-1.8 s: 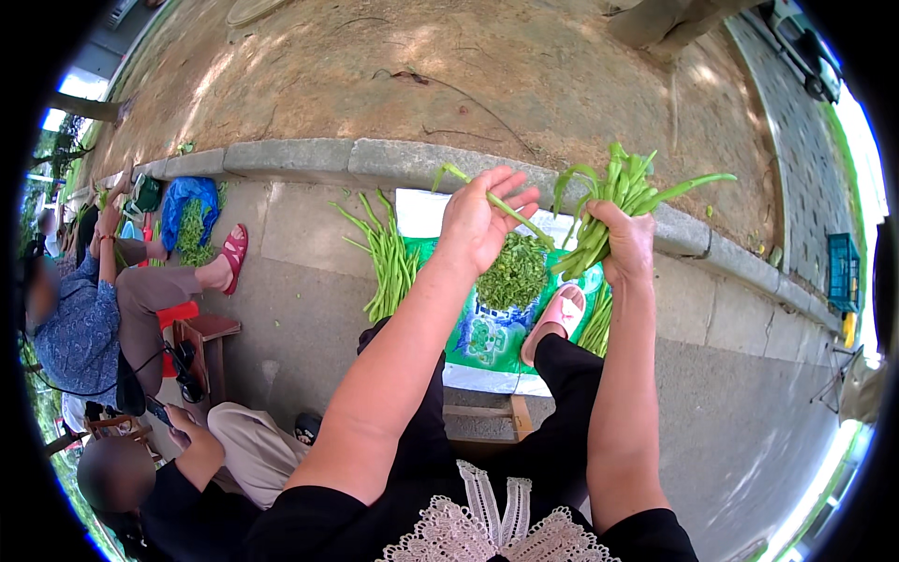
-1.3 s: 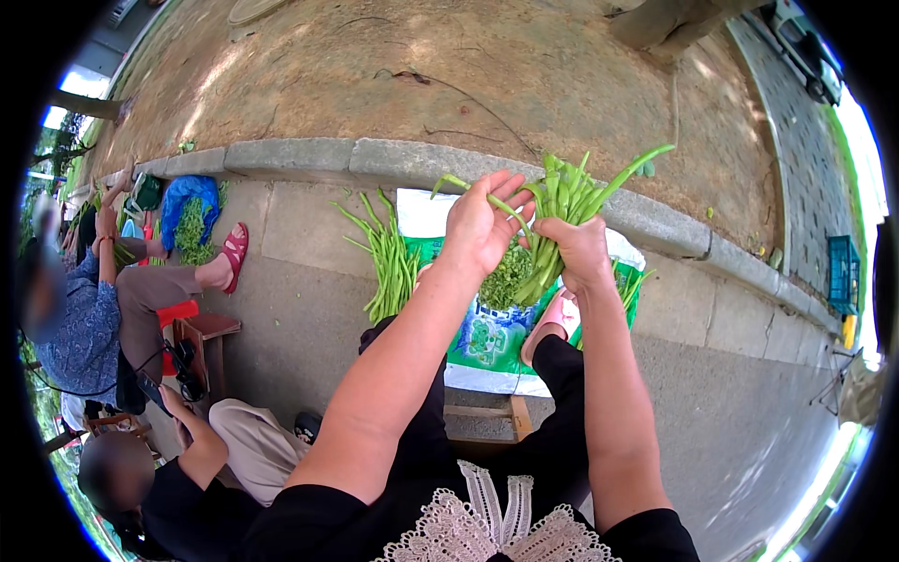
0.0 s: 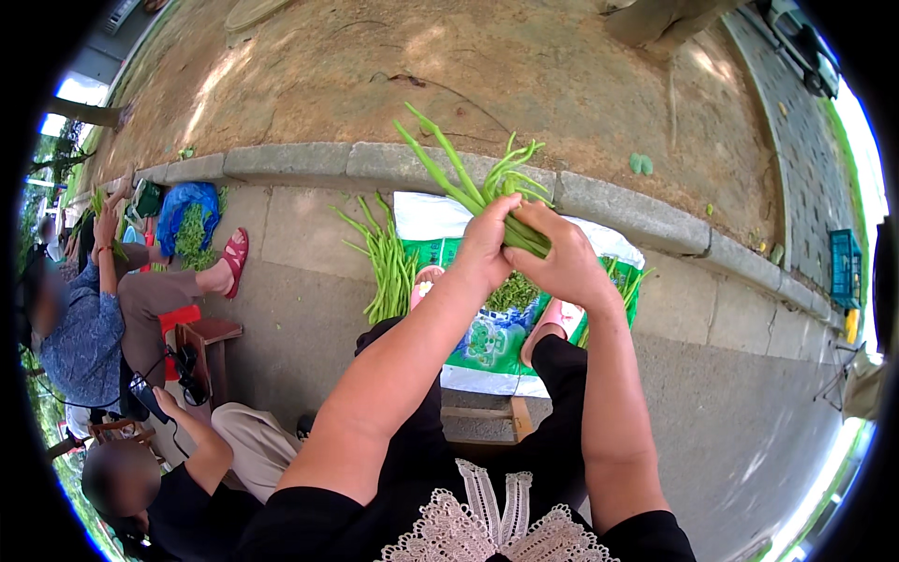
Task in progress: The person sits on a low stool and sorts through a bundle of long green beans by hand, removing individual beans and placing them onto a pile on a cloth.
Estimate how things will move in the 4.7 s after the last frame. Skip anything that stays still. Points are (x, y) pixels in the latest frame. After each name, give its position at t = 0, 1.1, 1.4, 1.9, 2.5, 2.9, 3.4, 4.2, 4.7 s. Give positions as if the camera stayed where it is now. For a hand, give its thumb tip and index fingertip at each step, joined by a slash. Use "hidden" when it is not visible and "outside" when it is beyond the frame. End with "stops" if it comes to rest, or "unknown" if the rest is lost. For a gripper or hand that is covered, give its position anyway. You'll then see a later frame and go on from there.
bundle of long green beans: (494, 208) (475, 198) (489, 201) (504, 210) (495, 218) (509, 224) (496, 205) (559, 215) (523, 222)
single long green bean: hidden hidden hidden (538, 206) (642, 185) hidden hidden hidden hidden
left hand: (515, 195)/(532, 199) (492, 179)/(490, 173) (501, 166)/(506, 176) (526, 175)/(521, 185) (512, 193)/(514, 198) (529, 210)/(535, 207) (518, 202)/(517, 193) (545, 247)/(547, 206) (528, 193)/(546, 188)
right hand: (520, 251)/(525, 215) (502, 251)/(517, 217) (520, 236)/(523, 231) (550, 216)/(545, 234) (642, 188)/(628, 197) (544, 208)/(542, 223) (535, 209)/(532, 215) (550, 195)/(540, 198) (507, 257)/(499, 237)

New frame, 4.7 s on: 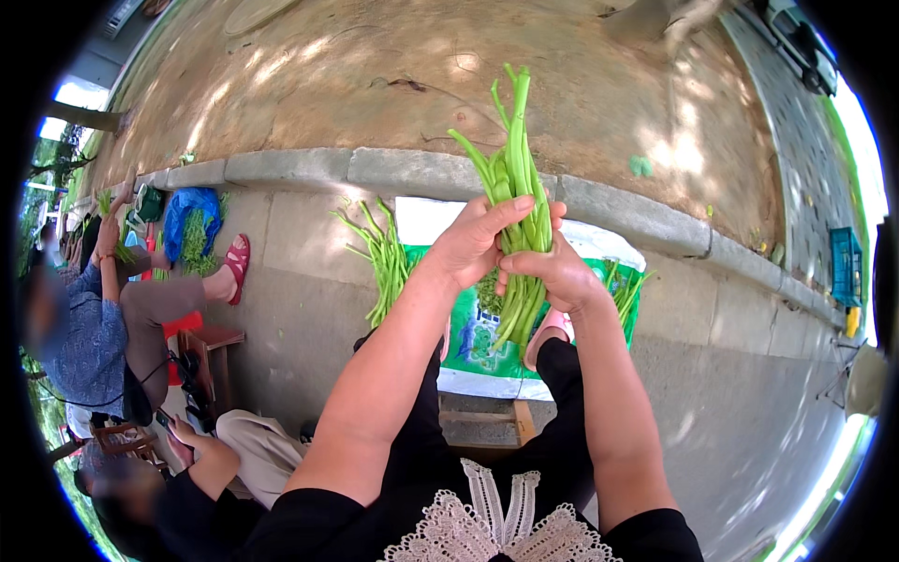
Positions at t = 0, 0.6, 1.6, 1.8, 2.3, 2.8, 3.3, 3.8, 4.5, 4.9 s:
bundle of long green beans: (523, 228) (493, 219) (520, 213) (524, 211) (538, 220) (554, 218) (583, 212) (594, 212) stops
left hand: (527, 199)/(545, 194) (476, 165)/(481, 154) (414, 148)/(427, 137) (395, 152)/(417, 142) (384, 164)/(400, 151) (390, 159)/(404, 149) (399, 149)/(404, 148) (413, 165)/(419, 155) (408, 183)/(414, 175) (387, 167)/(390, 161)
right hand: (507, 262)/(499, 242) (515, 285)/(518, 279) (561, 264)/(566, 257) (569, 263)/(571, 250) (574, 258)/(576, 250) (580, 252)/(587, 244) (597, 238)/(600, 233) (603, 237)/(607, 233) stops

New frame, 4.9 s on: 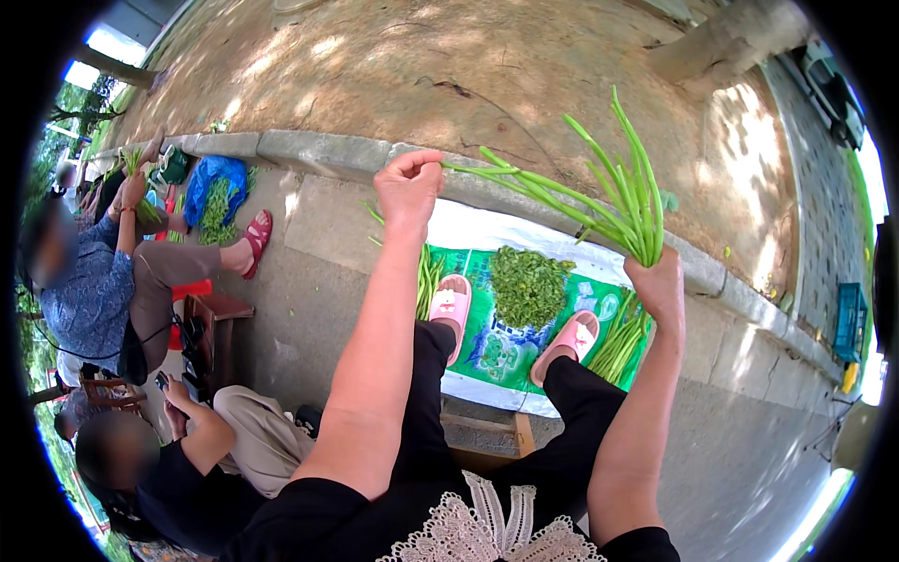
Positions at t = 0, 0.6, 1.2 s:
bundle of long green beans: (632, 236) (626, 243) (631, 259)
left hand: (435, 164)/(439, 159) (430, 169)/(435, 161) (440, 182)/(445, 175)
right hand: (635, 258)/(639, 257) (632, 271)/(635, 264) (636, 286)/(644, 279)

